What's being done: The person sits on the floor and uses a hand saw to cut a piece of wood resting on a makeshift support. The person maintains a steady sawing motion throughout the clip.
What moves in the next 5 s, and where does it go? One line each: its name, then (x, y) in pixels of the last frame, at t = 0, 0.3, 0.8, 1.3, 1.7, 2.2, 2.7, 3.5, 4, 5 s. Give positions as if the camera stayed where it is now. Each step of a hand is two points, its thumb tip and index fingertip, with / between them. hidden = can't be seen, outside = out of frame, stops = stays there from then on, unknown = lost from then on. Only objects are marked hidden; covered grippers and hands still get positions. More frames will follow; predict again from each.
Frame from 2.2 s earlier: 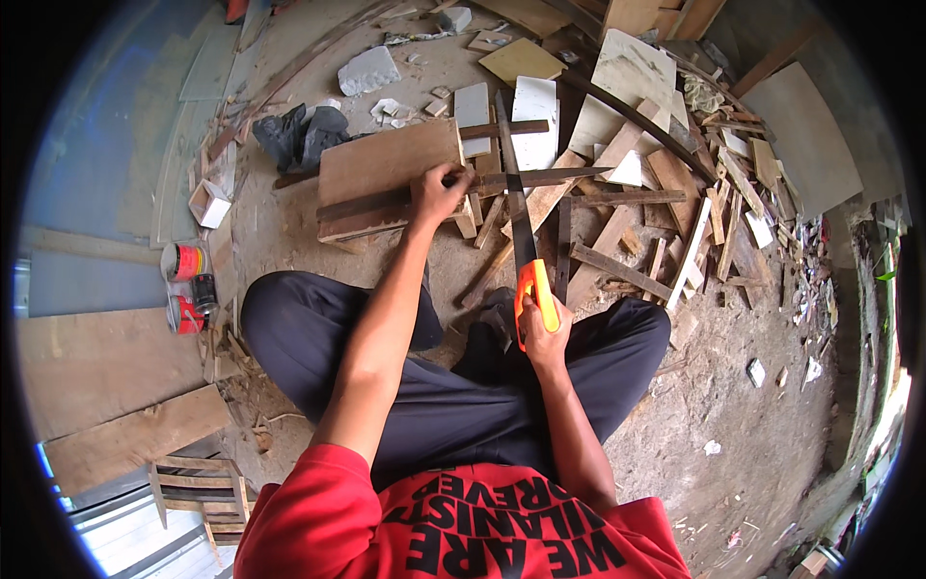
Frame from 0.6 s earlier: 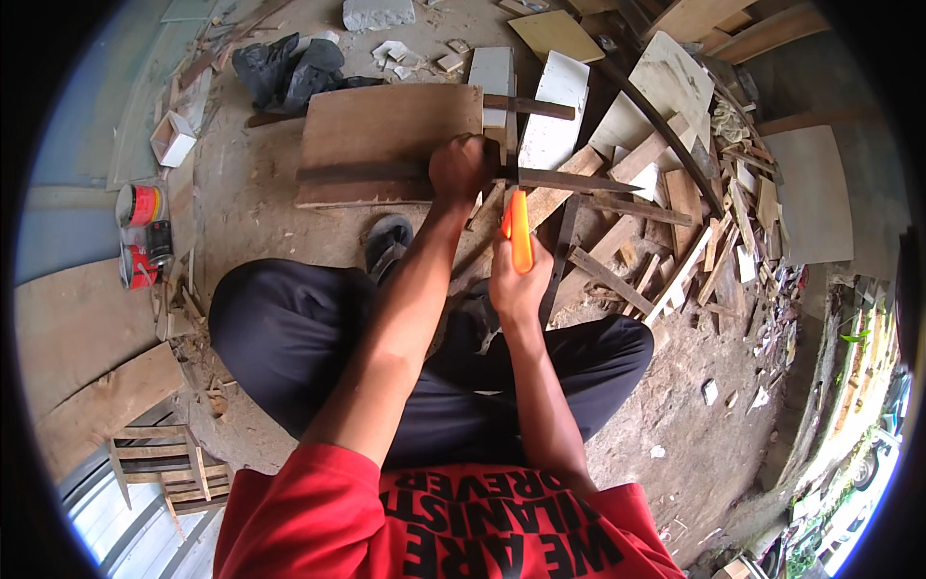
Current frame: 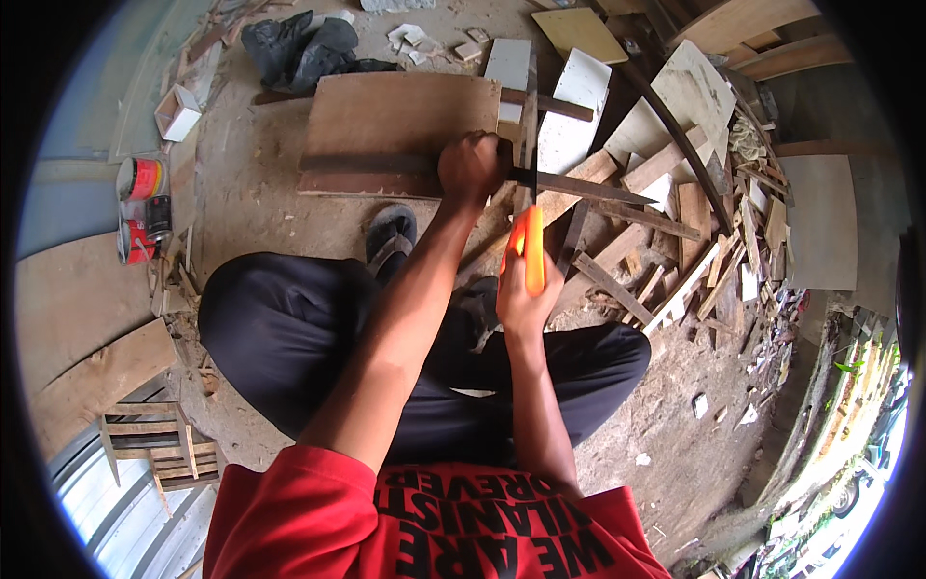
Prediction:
hand saw with orange handle: (530, 177) (516, 276) (512, 293) (549, 264) (549, 284) (550, 271) (540, 267) (517, 252) (510, 226) (511, 232)
dark wooden strip with pointed end: (483, 171) (480, 171) (480, 171) (482, 160) (484, 146) (484, 143) (490, 159) (480, 168) stops
left hand: (502, 143)/(494, 149) (503, 141)/(494, 147) (506, 140)/(492, 147) (500, 128)/(488, 135) (503, 127)/(484, 130) (506, 157)/(497, 136) (507, 170)/(498, 151) (489, 180)/(493, 167) (491, 178)/(497, 164) (477, 186)/(504, 171)
right hand: (517, 250)/(511, 259) (503, 363)/(496, 363) (492, 376)/(493, 383) (523, 374)/(523, 378) (513, 355)/(515, 362) (518, 344)/(519, 355) (514, 340)/(515, 353) (500, 322)/(501, 328) (493, 304)/(495, 315) (498, 314)/(498, 318)

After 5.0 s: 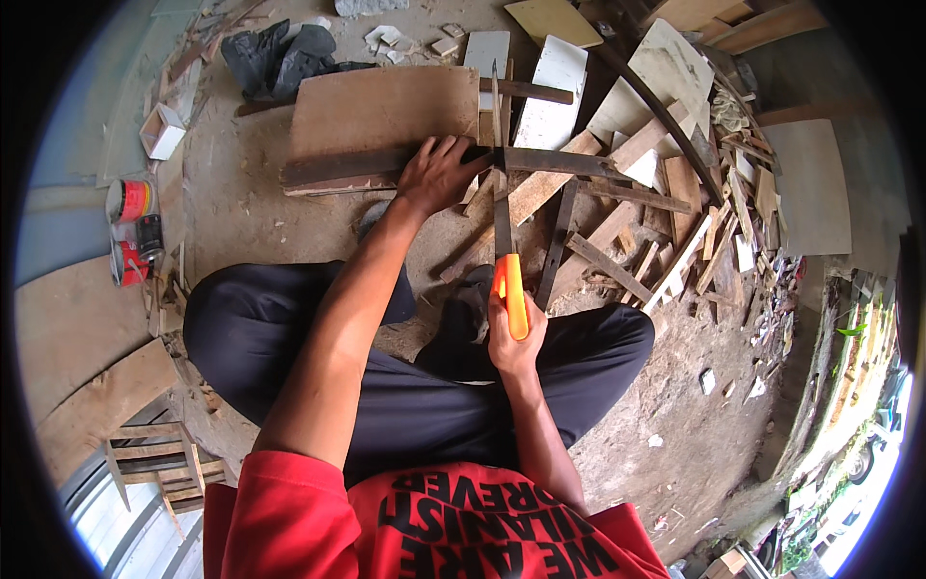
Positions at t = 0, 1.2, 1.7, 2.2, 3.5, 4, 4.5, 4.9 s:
hand saw with orange handle: (502, 213) (500, 231) (500, 187) (504, 151) (502, 256) (503, 216) (506, 153) (503, 183)
left hand: (464, 174)/(491, 157) (467, 180)/(470, 148) stops
right hand: (496, 296)/(497, 301) (491, 314)/(490, 318) (497, 269)/(493, 274) (500, 235)/(496, 243) (496, 341)/(496, 338) (501, 306)/(500, 308) (506, 227)/(504, 238) (508, 265)/(502, 268)

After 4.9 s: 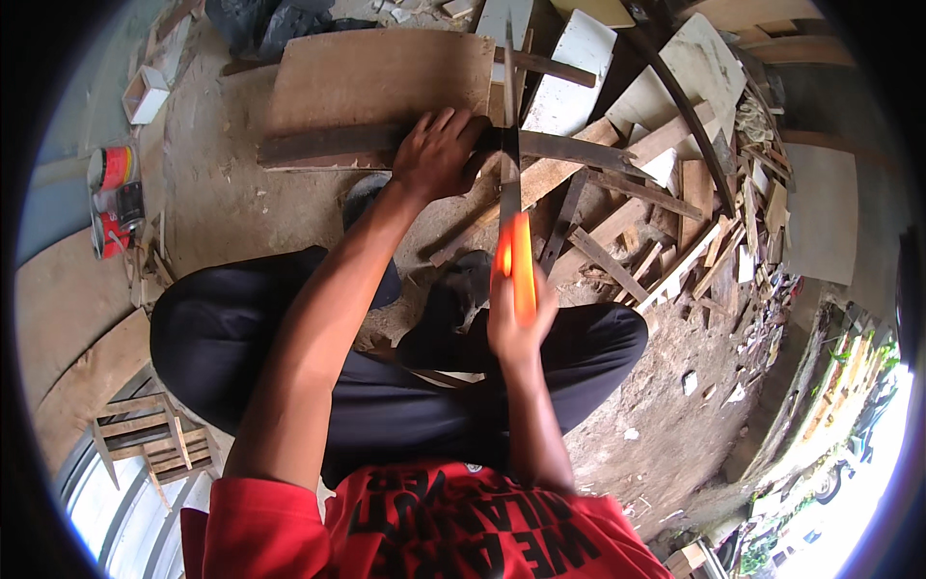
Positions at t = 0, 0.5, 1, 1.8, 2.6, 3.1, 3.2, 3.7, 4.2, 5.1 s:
hand saw with orange handle: (511, 177) (504, 260) (497, 268) (574, 239) (553, 232) (545, 241) (541, 243) (527, 228) (510, 224) (518, 192)
dark wooden strip with pointed end: (456, 139) (466, 139) (466, 140) (469, 115) (476, 106) (474, 136) (474, 135) (466, 134) (463, 135) (459, 139)
left hand: (479, 156)/(482, 125) (481, 153)/(478, 124) (480, 151)/(473, 123) (486, 87)/(466, 94) (487, 111)/(476, 97) (492, 144)/(481, 130) (493, 145)/(483, 130) (485, 142)/(484, 122) (488, 141)/(490, 127) (495, 147)/(494, 138)
right hand: (506, 271)/(499, 273) (487, 332)/(487, 333) (479, 367)/(483, 370) (537, 321)/(536, 318) (526, 305)/(526, 310) (523, 315)/(525, 323) (520, 316)/(523, 326) (500, 313)/(499, 314) (492, 304)/(494, 313) (507, 290)/(504, 292)

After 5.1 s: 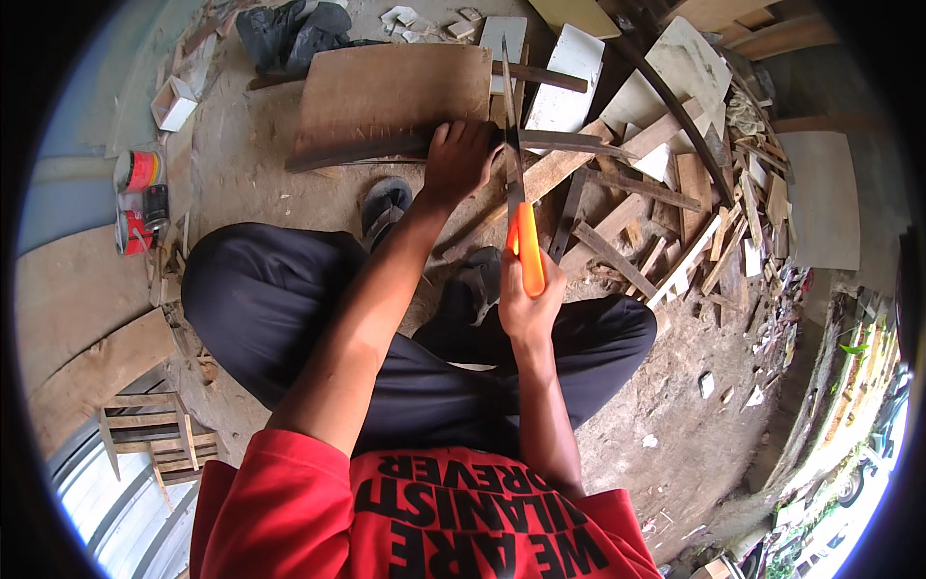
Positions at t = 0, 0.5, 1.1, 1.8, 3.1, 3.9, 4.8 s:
hand saw with orange handle: (515, 174) (516, 173) (515, 147) (512, 154) (569, 228) (559, 216) (543, 218)
dark wooden strip with pointed end: (463, 139) (459, 142) (460, 142) (462, 144) (465, 117) (470, 105) (465, 105)
left hand: (495, 145)/(494, 137) (497, 148)/(497, 136) (496, 147)/(495, 139) (489, 147)/(491, 138) (485, 99)/(470, 103) (484, 108)/(468, 94) (487, 112)/(477, 94)
right hand: (510, 263)/(509, 267) (519, 258)/(514, 265) (515, 225)/(513, 235) (506, 232)/(508, 242) (542, 304)/(542, 315) (537, 299)/(540, 312) (530, 304)/(531, 308)

